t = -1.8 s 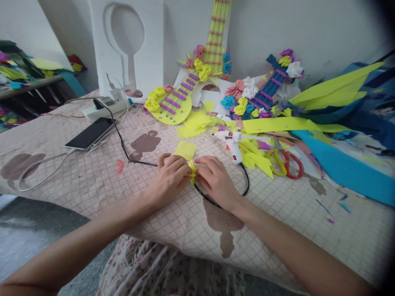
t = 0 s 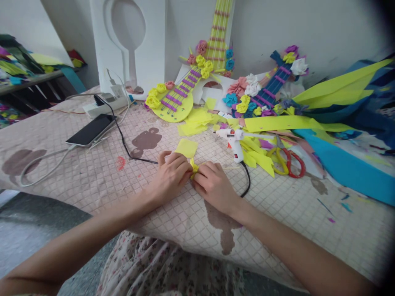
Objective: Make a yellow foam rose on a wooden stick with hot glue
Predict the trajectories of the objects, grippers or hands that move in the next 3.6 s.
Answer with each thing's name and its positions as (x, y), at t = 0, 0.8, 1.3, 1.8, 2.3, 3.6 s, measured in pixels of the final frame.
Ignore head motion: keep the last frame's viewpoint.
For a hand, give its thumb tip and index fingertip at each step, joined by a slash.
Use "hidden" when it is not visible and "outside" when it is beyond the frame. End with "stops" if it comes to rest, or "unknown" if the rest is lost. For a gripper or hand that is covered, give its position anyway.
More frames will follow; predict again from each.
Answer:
thin wooden stick: (221, 169) (206, 172) (212, 174) (218, 177) (282, 184) hidden
white hot glue gun: (234, 138) (234, 138) (234, 138) (234, 138) (234, 138) (248, 156)
left hand: (189, 170)/(190, 173) (190, 171)/(190, 175) (190, 171)/(191, 175) (191, 171)/(190, 175) (191, 166)/(191, 169) (187, 162)/(191, 168)
right hand: (194, 181)/(195, 184) (200, 175)/(199, 173) (196, 174)/(196, 178) (220, 179)/(217, 181) (282, 189)/(274, 172) (239, 172)/(237, 173)

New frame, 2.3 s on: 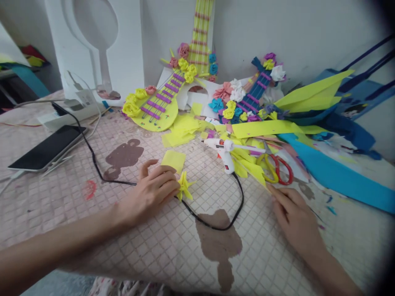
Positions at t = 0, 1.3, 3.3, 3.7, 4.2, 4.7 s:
white hot glue gun: (223, 150) (239, 172) (224, 189) stops
right hand: (275, 201)/(265, 183) (231, 191)/(229, 190) (225, 206)/(218, 194) (227, 207)/(216, 199) (224, 206)/(214, 193) (227, 206)/(217, 197)

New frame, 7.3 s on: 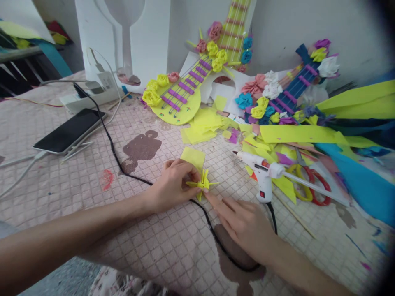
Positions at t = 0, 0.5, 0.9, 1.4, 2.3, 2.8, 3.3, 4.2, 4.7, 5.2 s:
thin wooden stick: (293, 214) (293, 214) (293, 214) (293, 214) hidden hidden hidden (266, 181) (239, 189) (230, 190)
left hand: (199, 189)/(197, 182) (196, 186)/(197, 183) (197, 185)/(198, 183) (198, 186)/(198, 182) (192, 185)/(194, 183) (192, 182)/(193, 183) (192, 179)/(193, 179) (192, 179)/(195, 176) (191, 179)/(194, 178) (197, 173)/(201, 172)
right hand: (221, 211)/(206, 193) (218, 211)/(204, 192) (219, 212)/(205, 194) (226, 211)/(214, 194) (263, 227)/(278, 238) (283, 196)/(282, 197) unknown

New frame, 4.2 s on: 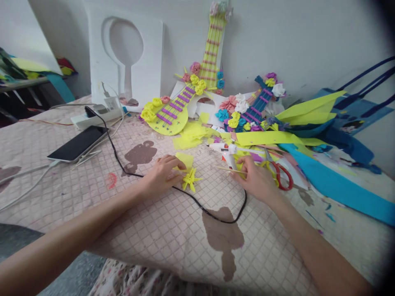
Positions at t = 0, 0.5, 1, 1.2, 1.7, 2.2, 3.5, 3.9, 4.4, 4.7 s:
thin wooden stick: (238, 171) (215, 174) (209, 176) (210, 177) (208, 178) (213, 189) stops
left hand: (183, 175)/(185, 172) (182, 175)/(184, 174) (186, 169)/(189, 169) (182, 177)/(183, 174) (179, 181)/(180, 180) (183, 189)/(185, 184) (188, 187)/(185, 189) (188, 186)/(186, 188) stops
right hand: (231, 171)/(237, 165) (219, 178)/(214, 178) (213, 180)/(209, 179) (212, 180)/(209, 178) (210, 181)/(205, 180) (202, 189)/(199, 190) (199, 190)/(194, 190) stops

